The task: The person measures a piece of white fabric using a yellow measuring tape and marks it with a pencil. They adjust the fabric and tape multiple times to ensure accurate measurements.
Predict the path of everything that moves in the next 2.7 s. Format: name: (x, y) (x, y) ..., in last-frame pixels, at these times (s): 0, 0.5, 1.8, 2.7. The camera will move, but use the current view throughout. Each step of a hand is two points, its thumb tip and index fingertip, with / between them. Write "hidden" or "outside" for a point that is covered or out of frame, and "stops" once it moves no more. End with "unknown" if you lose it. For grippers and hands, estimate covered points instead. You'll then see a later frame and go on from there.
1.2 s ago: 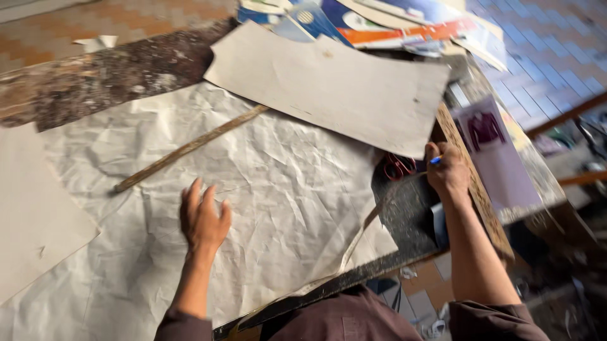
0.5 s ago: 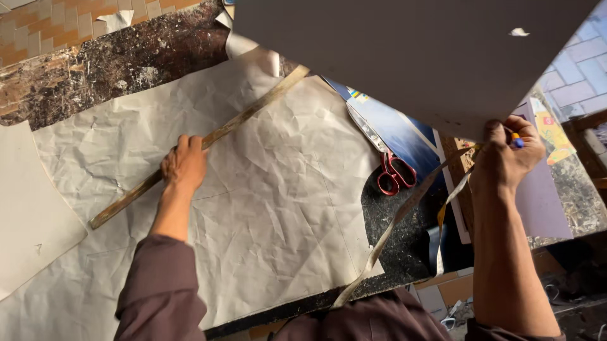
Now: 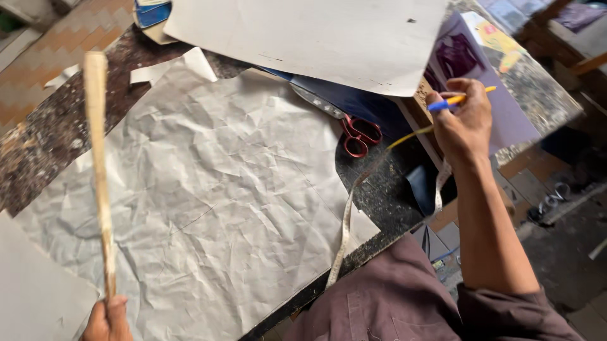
curved wooden ruler: (102, 194) (220, 232) (272, 185) (271, 163)
yellow pen with blue cap: (459, 99) outside (372, 301) (374, 284)
yellow measuring tape: (389, 149) outside (317, 288) (319, 290)
left hand: (124, 290)/(122, 292) (202, 244)/(196, 228) (266, 152)/(248, 127) (280, 165)/(250, 126)
right hand: (431, 95)/(448, 86) outside (357, 270)/(358, 268) (358, 263)/(361, 269)

